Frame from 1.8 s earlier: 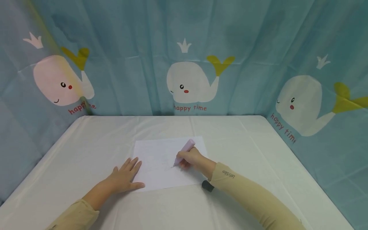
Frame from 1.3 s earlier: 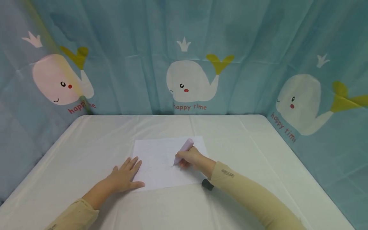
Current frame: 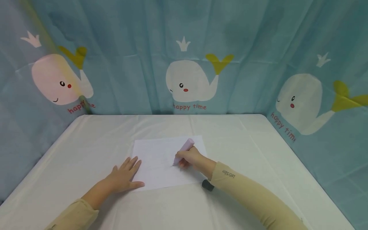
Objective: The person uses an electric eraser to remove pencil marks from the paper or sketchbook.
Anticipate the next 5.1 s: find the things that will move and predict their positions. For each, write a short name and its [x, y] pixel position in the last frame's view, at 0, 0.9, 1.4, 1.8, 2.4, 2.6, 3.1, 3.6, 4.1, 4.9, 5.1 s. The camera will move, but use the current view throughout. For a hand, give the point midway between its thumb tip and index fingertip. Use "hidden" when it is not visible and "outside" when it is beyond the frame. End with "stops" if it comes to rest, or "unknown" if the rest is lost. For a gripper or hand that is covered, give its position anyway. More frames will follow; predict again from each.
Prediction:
lilac electric eraser: [184, 151] [182, 151] [184, 151] [180, 154] [181, 153] [182, 153] [179, 155] [182, 152] [181, 152] [225, 145] [212, 151]
right hand: [173, 157] [171, 158] [173, 157] [170, 159] [171, 158] [172, 158] [170, 159] [171, 159] [170, 160] [214, 147] [203, 155]

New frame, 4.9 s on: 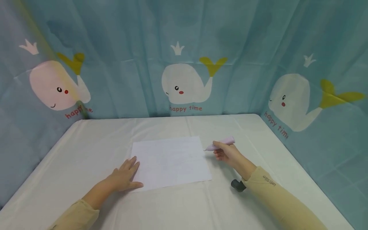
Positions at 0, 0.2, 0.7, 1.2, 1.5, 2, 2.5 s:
lilac electric eraser: [220, 144] [208, 150] [190, 153] [195, 148] [195, 151] [202, 150] hidden
right hand: [209, 146] [199, 154] [181, 158] [186, 155] [187, 155] [194, 154] unknown

